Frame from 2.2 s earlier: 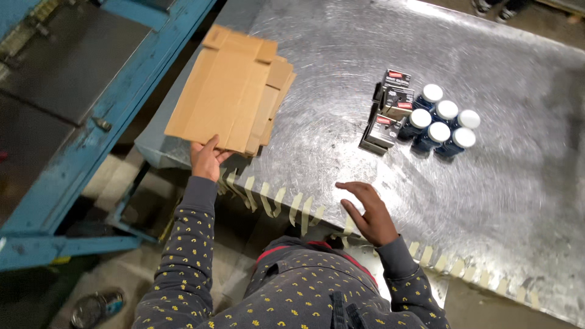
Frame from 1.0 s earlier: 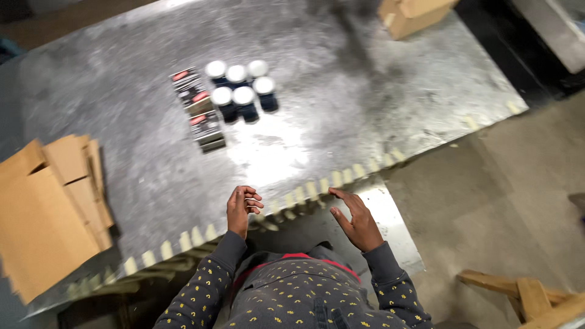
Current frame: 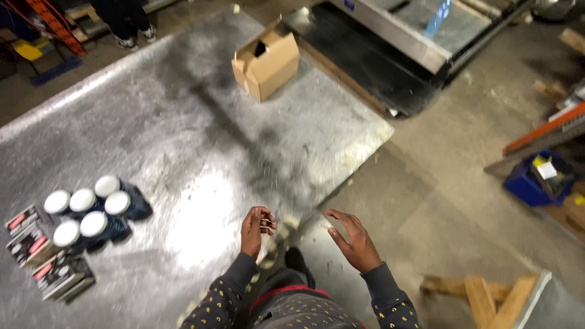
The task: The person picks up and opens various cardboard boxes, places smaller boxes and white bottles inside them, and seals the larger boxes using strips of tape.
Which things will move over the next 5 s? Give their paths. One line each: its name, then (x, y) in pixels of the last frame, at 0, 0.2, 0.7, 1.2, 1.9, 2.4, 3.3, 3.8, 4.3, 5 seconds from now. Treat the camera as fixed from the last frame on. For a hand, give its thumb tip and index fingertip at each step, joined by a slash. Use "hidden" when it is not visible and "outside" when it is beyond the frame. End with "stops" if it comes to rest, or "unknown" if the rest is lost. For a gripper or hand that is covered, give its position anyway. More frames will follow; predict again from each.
small brown cardboard box: (266, 64) (266, 64) (266, 64) (266, 64) (269, 77) (272, 72) (260, 111) (216, 188) (157, 302) outside
blue jar with white lid: hidden hidden hidden hidden hidden (270, 64) (261, 111) (218, 190) (163, 300) outside
blue jar with white lid: hidden hidden hidden hidden hidden hidden (259, 97) (211, 174) (149, 286) outside
left hand: (257, 209)/(269, 214) (265, 181)/(276, 186) (260, 131)/(266, 130) (251, 96)/(253, 99) (247, 87)/(240, 93) (250, 79)/(242, 85) (241, 137)/(232, 137) (206, 233)/(189, 227) outside outside
right hand: (331, 230)/(328, 213) (335, 192)/(331, 177) (326, 121)/(320, 109) (311, 77)/(309, 75) (292, 61)/(288, 67) (297, 58)/(294, 62) (288, 86)/(273, 91) (243, 150)/(229, 153) (190, 243)/(175, 245) (116, 293)/(105, 288)

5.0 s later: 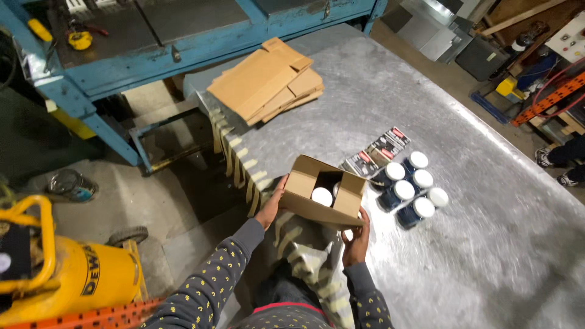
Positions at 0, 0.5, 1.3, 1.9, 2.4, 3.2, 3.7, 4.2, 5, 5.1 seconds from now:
small brown cardboard box: (324, 193) (325, 178) (330, 166) (325, 159) (330, 170) (334, 176) stops
blue jar with white lid: (322, 196) (324, 183) (329, 175) (321, 179) (321, 179) (322, 190) (328, 174) (406, 159) (395, 205) (395, 203)
blue jar with white lid: (336, 190) (339, 178) (342, 172) (338, 173) (340, 181) (344, 193) (346, 185) (425, 195) (408, 218) (406, 220)
left hand: (285, 186)/(287, 173) (292, 165)/(296, 158) (303, 155)/(315, 149) (308, 168)/(322, 164) (316, 185)/(316, 178) (315, 195)/(335, 184) (318, 183)/(336, 172) (400, 169)/(421, 152) (385, 209)/(402, 199) (386, 206)/(404, 196)
right hand: (362, 218)/(362, 205) (357, 210)/(358, 200) (351, 205)/(358, 203) (339, 202)/(337, 196) (325, 194)/(333, 184) (335, 203)/(354, 186) (334, 194)/(351, 175) (418, 196)/(446, 194) (397, 220)/(422, 212) (396, 223)/(419, 215)

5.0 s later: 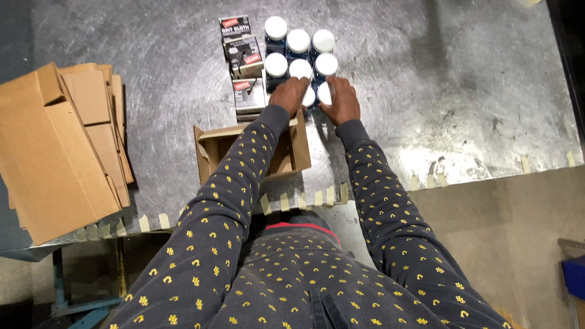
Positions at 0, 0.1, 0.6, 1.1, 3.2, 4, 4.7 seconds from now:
small brown cardboard box: (253, 153) (253, 153) (256, 158) (248, 159) (217, 141) stops
strip of masking tape: hidden hidden hidden hidden (130, 262) (323, 268) (414, 258)
left hand: (303, 107)/(304, 85) (303, 106)/(305, 83) (250, 138)/(242, 129) (205, 147)/(203, 143) unknown
right hand: (321, 105)/(328, 78) (321, 106)/(328, 80) (307, 112)/(306, 102) (279, 143)/(282, 121) (241, 200)/(235, 171) (326, 240)/(323, 238) (385, 245)/(383, 242)

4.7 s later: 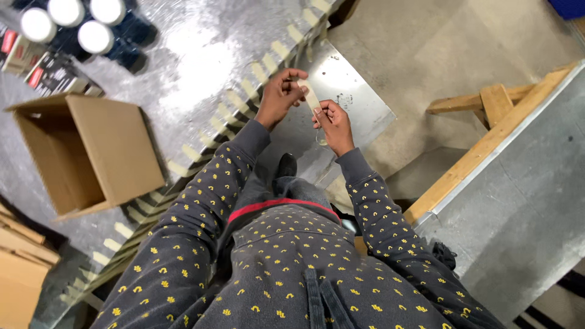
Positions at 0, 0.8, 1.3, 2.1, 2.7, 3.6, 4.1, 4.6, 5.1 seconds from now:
small brown cardboard box: (87, 154) (87, 154) (87, 154) (87, 154) (87, 154) (87, 154) (87, 154) (99, 151) (111, 135)
strip of masking tape: (312, 99) (344, 19) outside outside outside stops
left hand: (308, 91)/(308, 75) (336, 1)/outside outside outside outside (304, 37)/(304, 26) (206, 133)/(200, 129) (154, 189)/(118, 208) (154, 179)/(139, 195)
right hand: (316, 108)/(314, 108) (346, 46)/(345, 48) (347, 24)/(345, 28) (335, 33)/(336, 37) (325, 20)/(327, 23) (331, 76)/(333, 75) (269, 108)/(270, 108) (172, 107)/(158, 96) (140, 101)/(120, 83)

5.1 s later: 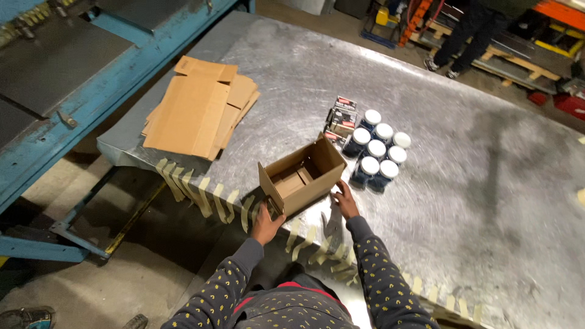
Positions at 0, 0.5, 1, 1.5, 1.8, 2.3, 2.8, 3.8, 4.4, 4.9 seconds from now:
small brown cardboard box: (303, 177) (306, 178) (312, 207) (315, 198) (314, 196) (315, 192) (314, 192) (324, 184) (319, 187) (319, 187)
strip of masking tape: hidden hidden (302, 192) (302, 192) (300, 183) (294, 176) (306, 176) (394, 221) (288, 247) (299, 236)
left hand: (286, 215)/(263, 203) (270, 187)/(260, 182) (285, 185)/(278, 173) (287, 180)/(282, 173) (280, 174)/(280, 177) (275, 176)/(278, 169) (303, 176)/(309, 164) (303, 203)/(314, 175) (267, 210)/(262, 194) (259, 230)/(259, 223)
right hand: (334, 192)/(339, 177) (337, 193)/(340, 186) (340, 201)/(362, 191) (342, 196)/(362, 189) (322, 194)/(325, 190) (303, 190)/(308, 182) (311, 184)/(313, 175) (411, 246)/(399, 239) (302, 230)/(290, 235) (300, 244)/(295, 244)

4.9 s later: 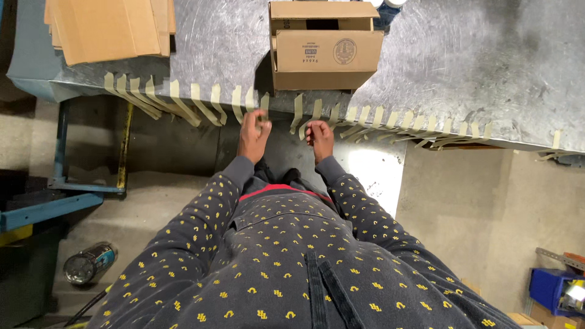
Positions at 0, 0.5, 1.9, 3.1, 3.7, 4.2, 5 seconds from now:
small brown cardboard box: (324, 46) (328, 47) (329, 33) (310, 48) outside outside outside
left hand: (269, 121)/(266, 114) (288, 67)/(276, 40) (288, 75)/(283, 47) (256, 24)/(242, 4) (67, 21)/(38, 30) (89, 43)/(49, 61) (269, 49)/(254, 25)
right hand: (314, 121)/(309, 123) (389, 59)/(396, 53) (361, 57)/(368, 49) (379, 32)/(397, 26) (294, 31)/(300, 12) (288, 57)/(298, 39) (361, 75)/(373, 57)

